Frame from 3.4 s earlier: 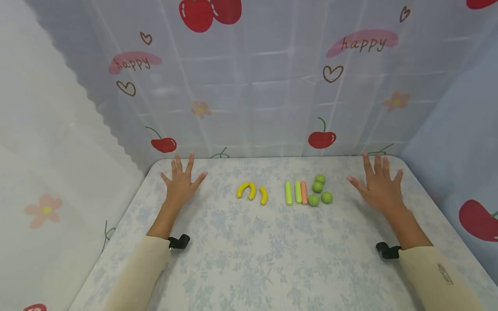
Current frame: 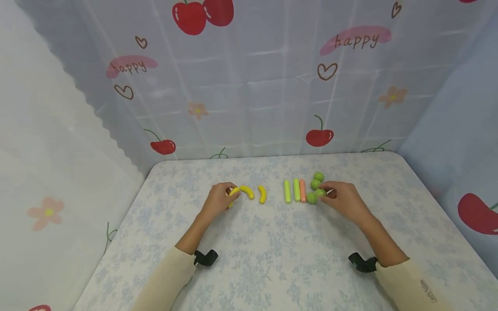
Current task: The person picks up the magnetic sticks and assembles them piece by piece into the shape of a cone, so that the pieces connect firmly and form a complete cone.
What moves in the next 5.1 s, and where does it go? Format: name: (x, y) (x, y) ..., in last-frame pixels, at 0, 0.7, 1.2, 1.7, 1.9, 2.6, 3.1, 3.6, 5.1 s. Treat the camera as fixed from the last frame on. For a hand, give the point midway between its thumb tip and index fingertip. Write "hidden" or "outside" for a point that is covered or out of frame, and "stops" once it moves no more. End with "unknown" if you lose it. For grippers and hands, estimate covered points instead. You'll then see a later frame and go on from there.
yellow curved magnetic stick: (233, 194) (243, 212) (250, 221) (253, 225) (255, 232) (254, 240) (255, 237) stops
yellow curved magnetic stick: (263, 194) (263, 194) (263, 194) (263, 194) (263, 194) (263, 194) (262, 193) (261, 193) (271, 213)
green magnetic ball: (320, 194) (291, 206) (273, 214) (267, 216) (268, 217) (263, 222) (260, 219) (258, 216) (257, 213)
left hand: (242, 191) (254, 209) (262, 219) (265, 222) (265, 223) (262, 231) (260, 229) (259, 227) (259, 224)
right hand: (321, 194) (292, 208) (274, 214) (268, 217) (269, 216) (267, 204) (263, 189) (263, 191) (273, 214)

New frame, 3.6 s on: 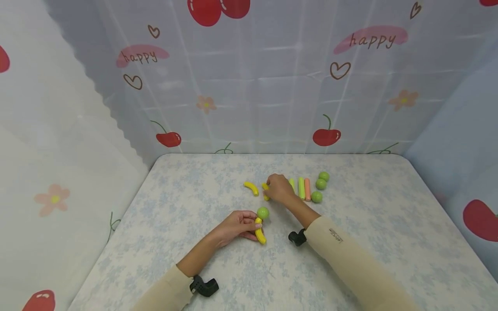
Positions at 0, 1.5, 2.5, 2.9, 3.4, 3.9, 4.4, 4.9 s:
yellow curved magnetic stick: (259, 232) (260, 231) (266, 246) (267, 243) (266, 240) stops
yellow curved magnetic stick: (266, 190) (276, 211) (268, 218) (268, 216) (266, 212) (266, 211) stops
green magnetic ball: (263, 213) (262, 210) (255, 231) (254, 228) (254, 226) stops
green magnetic ball: (317, 197) (317, 197) (317, 197) (317, 197) (316, 197) (315, 198) (316, 195) (300, 197)
right hand: (268, 189) (278, 212) (269, 217) (279, 206) (307, 192) (317, 196) (316, 196) (302, 197)

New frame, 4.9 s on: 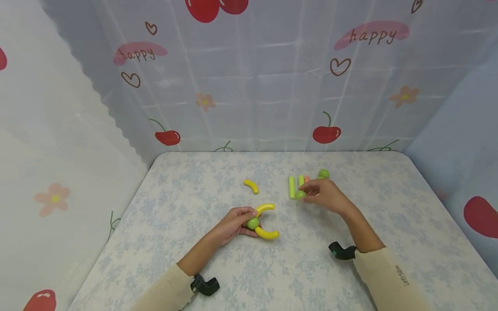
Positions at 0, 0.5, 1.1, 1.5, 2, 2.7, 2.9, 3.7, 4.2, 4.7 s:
yellow curved magnetic stick: (266, 235) (266, 234) (268, 236) (270, 240) (273, 243) (275, 245) (274, 243) stops
yellow curved magnetic stick: (265, 207) (264, 206) (265, 207) (264, 212) (263, 216) (256, 225) (253, 225) stops
yellow curved magnetic stick: (252, 185) (252, 185) (252, 185) (252, 185) (252, 185) (252, 185) (252, 185) (252, 185) (252, 186) (264, 190)
green magnetic ball: (253, 222) (252, 222) (254, 224) (254, 230) (257, 234) (257, 243) stops
green magnetic ball: (300, 195) (285, 205) (280, 208) (279, 211) (278, 213) (269, 215) (265, 215) stops
right hand: (302, 196) (288, 206) (282, 208) (280, 211) (280, 212) (270, 214) (266, 214) (255, 183) (252, 185) (264, 189)

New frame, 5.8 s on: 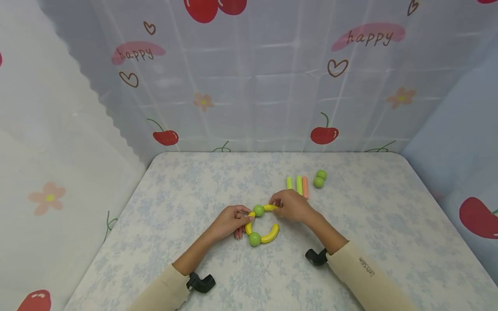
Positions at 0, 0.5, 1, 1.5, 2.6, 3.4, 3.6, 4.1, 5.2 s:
yellow curved magnetic stick: (272, 236) (276, 234) (276, 235) (274, 238) (287, 227) stops
yellow curved magnetic stick: (249, 223) (252, 228) (251, 228) (251, 229) (267, 248) stops
yellow curved magnetic stick: (273, 208) (270, 207) (273, 209) (273, 210) (259, 218) stops
green magnetic ball: (255, 239) (262, 242) (261, 243) (260, 243) (285, 243) stops
green magnetic ball: (259, 211) (257, 213) (257, 213) (258, 215) (253, 234) stops
green magnetic ball: (318, 182) (318, 182) (318, 182) (318, 182) (318, 182) (318, 182) (318, 181) (318, 183) (302, 193)
left hand: (256, 216) (256, 220) (252, 205) (275, 206) (264, 219) stops
right hand: (274, 209) (272, 208) (287, 215) (280, 232) (286, 222) (303, 191) (314, 184) (317, 187) (305, 194)

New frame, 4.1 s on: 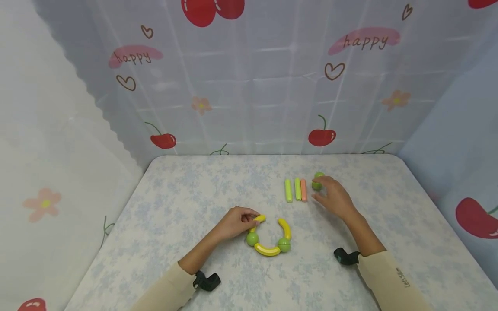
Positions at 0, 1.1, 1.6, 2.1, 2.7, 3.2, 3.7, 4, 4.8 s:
green magnetic ball: (317, 185) (301, 195) (280, 208) (269, 214) stops
right hand: (315, 189) (304, 196) (282, 210) (270, 214) (281, 219) (286, 227) (283, 226) (284, 225) (306, 187)

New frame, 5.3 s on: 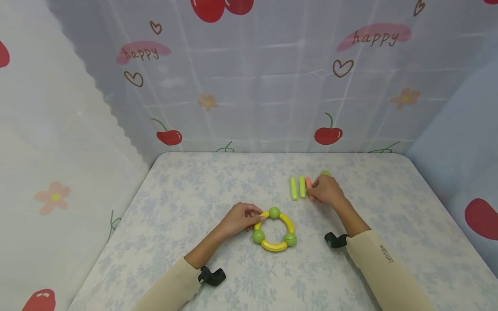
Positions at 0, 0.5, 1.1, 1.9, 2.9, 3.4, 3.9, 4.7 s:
yellow curved magnetic stick: (289, 222) (289, 222) (289, 222) (289, 222) (289, 222) (292, 229) (288, 240) (272, 246)
yellow curved magnetic stick: (274, 247) (274, 247) (274, 247) (274, 247) (274, 247) (266, 244) (257, 238) (259, 220)
yellow curved magnetic stick: (261, 219) (261, 218) (261, 219) (261, 219) (262, 218) (266, 214) (273, 214) (286, 220)
green magnetic ball: (290, 239) (290, 239) (290, 239) (290, 239) (290, 239) (284, 245) (272, 247) (256, 235)
green magnetic ball: (258, 236) (258, 236) (258, 236) (258, 236) (259, 235) (258, 227) (258, 219) (273, 212)
green magnetic ball: (274, 213) (274, 213) (274, 213) (274, 213) (275, 213) (281, 214) (287, 222) (289, 241)
pink straight magnetic stick: (310, 187) (309, 184) (295, 189) (279, 198) (277, 201) (285, 203) (292, 211) (291, 231)
left hand: (267, 216) (266, 216) (267, 216) (266, 215) (265, 225) (262, 222) (260, 219) (274, 210)
right hand: (313, 192) (312, 188) (297, 193) (279, 201) (280, 211) (288, 214) (294, 222) (297, 239)

